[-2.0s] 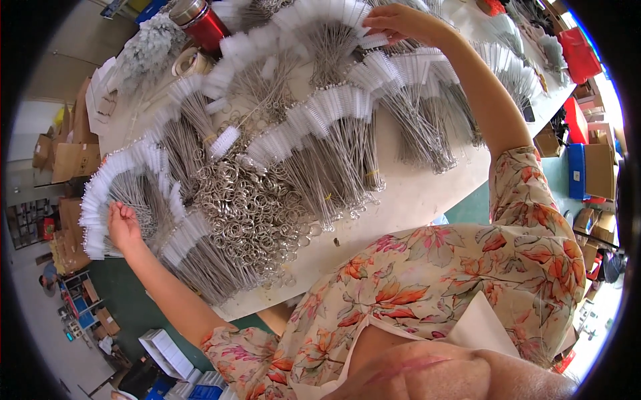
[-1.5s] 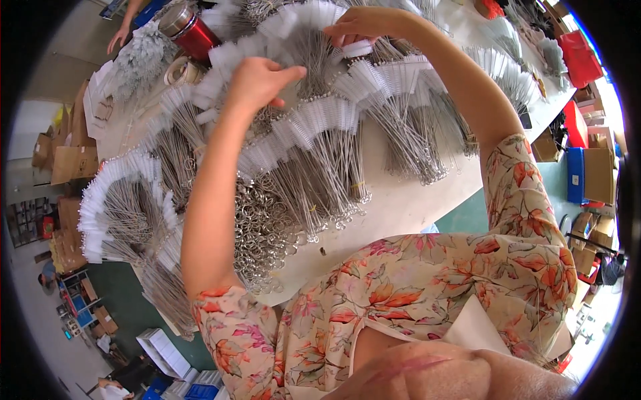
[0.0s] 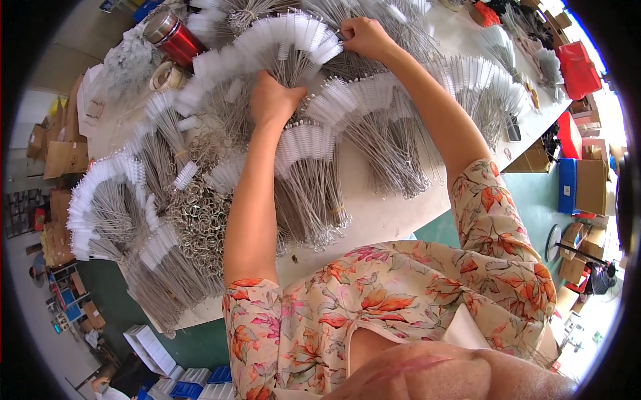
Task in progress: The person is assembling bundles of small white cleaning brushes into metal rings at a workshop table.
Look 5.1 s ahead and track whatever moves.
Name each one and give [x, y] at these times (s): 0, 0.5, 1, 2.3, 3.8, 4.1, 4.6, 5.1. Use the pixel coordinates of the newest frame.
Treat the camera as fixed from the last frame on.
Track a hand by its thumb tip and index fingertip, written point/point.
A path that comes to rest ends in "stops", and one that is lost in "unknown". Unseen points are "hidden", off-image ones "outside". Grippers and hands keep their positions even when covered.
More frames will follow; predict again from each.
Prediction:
large fan-shaped bundle of white brushes: [288, 50] [233, 48] [209, 72] stops
small bunch of white wire brushes: hidden hidden hidden hidden [155, 195] [141, 178] hidden hidden
left hand: [301, 89]/[269, 75] [271, 75]/[228, 70] [236, 83]/[208, 96] [116, 147]/[122, 147] [142, 163]/[149, 164] [136, 140]/[139, 144] [158, 132]/[157, 140] [131, 146]/[131, 156]
right hand: [337, 48]/[354, 39] [339, 48]/[352, 41] [340, 47]/[356, 39] [339, 8]/[340, 8] [196, 132]/[191, 122] [175, 124]/[185, 122] [178, 115]/[176, 130] outside/[338, 3]

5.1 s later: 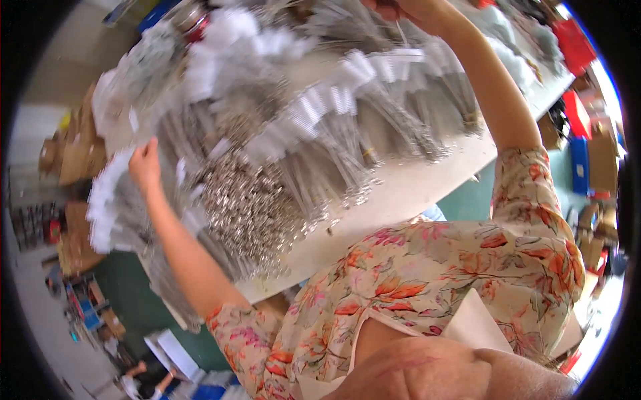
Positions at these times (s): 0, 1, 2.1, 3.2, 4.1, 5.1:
small bunch of white wire brushes: hidden hidden hidden hidden [190, 180] [260, 211]
left hand: [157, 137]/[156, 147] [171, 142]/[173, 143] [174, 138]/[177, 140] [153, 141]/[157, 146] [206, 206]/[214, 193] [291, 189]/[285, 186]
right hand: outside/[349, 2] [371, 20]/[376, 23] outside [392, 19]/[393, 14] outside [303, 194]/[288, 174]

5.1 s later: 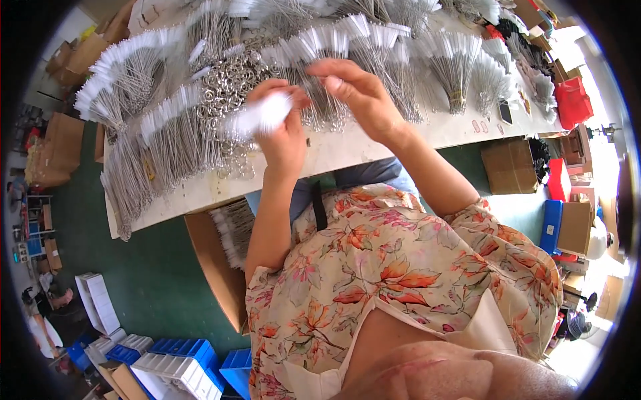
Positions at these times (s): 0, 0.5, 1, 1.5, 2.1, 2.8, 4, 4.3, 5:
small bunch of white wire brushes: [262, 113] [439, 92] [413, 112] [384, 135] [334, 124] [331, 126] [348, 129] [325, 137] [335, 134]
metal ring: hidden hidden hidden [250, 121] [261, 138] [254, 153] [249, 141] [266, 145] [269, 151]
left hand: [306, 96]/[302, 89] [339, 157]/[335, 145] [324, 168]/[321, 161] [251, 119]/[248, 122] [256, 131]/[253, 121] [253, 147]/[254, 136] [253, 153]/[235, 125] [265, 153]/[255, 124] [264, 152]/[262, 140]
right hand: [327, 84]/[312, 74] [380, 117]/[385, 118] [340, 170]/[341, 178] [331, 136]/[329, 139] [279, 150]/[277, 143] [278, 166]/[273, 155] [289, 150]/[284, 146] [282, 149]/[276, 150] [287, 168]/[280, 163]

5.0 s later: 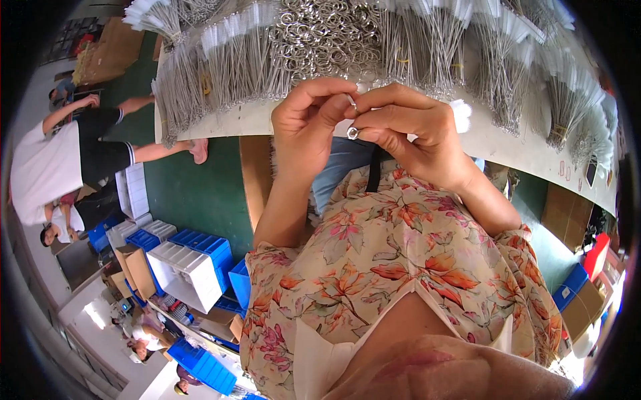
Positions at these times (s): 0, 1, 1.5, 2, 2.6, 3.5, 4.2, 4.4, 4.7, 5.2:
small bunch of white wire brushes: [436, 120] [454, 118] [400, 114] [401, 111] [393, 113] [393, 111] [380, 106] [392, 113] [388, 106] [438, 128]
metal ring: [351, 103] [365, 107] [368, 104] [364, 102] [362, 99] [359, 101] [352, 94] [356, 99] [353, 88] [362, 108]
left hand: [344, 102]/[346, 87] [365, 117]/[371, 96] [356, 121]/[362, 88] [355, 115]/[355, 84] [356, 113]/[361, 85] [351, 109]/[355, 79] [347, 104]/[348, 77] [348, 106]/[352, 79] [342, 97]/[346, 70] [326, 104]/[327, 85]
right hand: [366, 134]/[361, 126] [383, 132]/[377, 125] [382, 112]/[376, 110] [384, 97]/[375, 107] [380, 102]/[373, 106] [381, 101]/[372, 103] [369, 98]/[363, 99] [378, 109]/[369, 104] [372, 103]/[364, 97] [378, 115]/[379, 111]

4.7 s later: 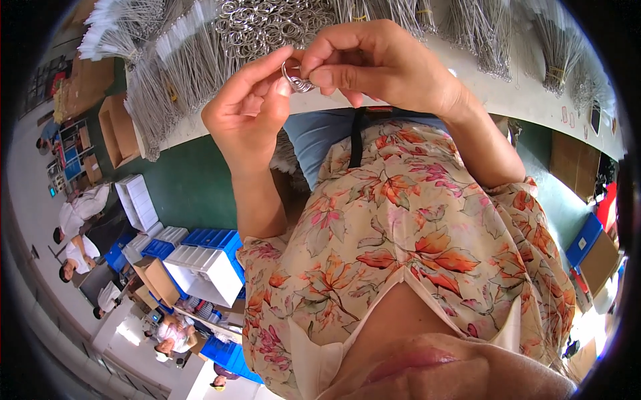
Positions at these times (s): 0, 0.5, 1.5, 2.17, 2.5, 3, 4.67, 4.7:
small bunch of white wire brushes: [340, 84] [428, 86] [439, 85] [438, 84] [434, 84] [434, 85] [409, 83] [409, 83]
metal ring: [293, 72] [322, 83] [346, 88] [343, 88] [343, 87] [343, 87] [336, 87] [336, 87]
left hand: [284, 86]/[278, 53] [279, 89]/[275, 68] [145, 126]/[137, 138] [177, 87]/[177, 88] [179, 86]/[176, 90] [157, 91]/[159, 94] [178, 78]/[174, 70] [179, 79]/[175, 69]
right hand: [318, 87]/[308, 79] [344, 86]/[344, 81] [366, 89]/[363, 83] [365, 88]/[360, 83] [366, 90]/[360, 83] [366, 89]/[362, 82] outside outside

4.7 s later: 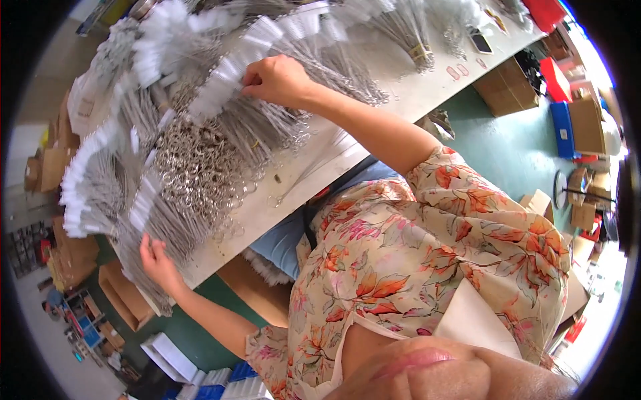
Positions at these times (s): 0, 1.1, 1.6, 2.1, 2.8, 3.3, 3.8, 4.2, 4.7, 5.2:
small bunch of white wire brushes: [322, 161] [322, 161] [322, 161] [322, 161] [322, 161] [322, 161] [322, 161] [330, 149] [256, 203] [242, 203]
metal ring: [272, 201] [272, 201] [272, 201] [272, 201] [272, 201] [272, 201] [272, 201] [247, 197] [243, 210] [226, 199]
small bunch of white wire brushes: hidden [152, 226] [155, 226] [199, 213] [304, 184] [293, 165] [472, 105] [295, 189] [285, 195] [247, 194]
left hand: [155, 241]/[148, 233] [168, 227]/[174, 215] [173, 236]/[178, 222] [187, 200]/[193, 186] [293, 143]/[288, 132] [300, 192]/[268, 139] [264, 203]/[258, 202] [249, 202]/[244, 195] [241, 215]/[234, 200] [229, 208]/[202, 191]
right hand: [246, 93]/[251, 83] [498, 22]/[498, 20] [466, 18]/[467, 23] outside [275, 93]/[259, 107] [284, 170]/[283, 175] [416, 106]/[415, 104] [283, 200]/[277, 195] [270, 211]/[270, 209] [231, 196]/[232, 196]

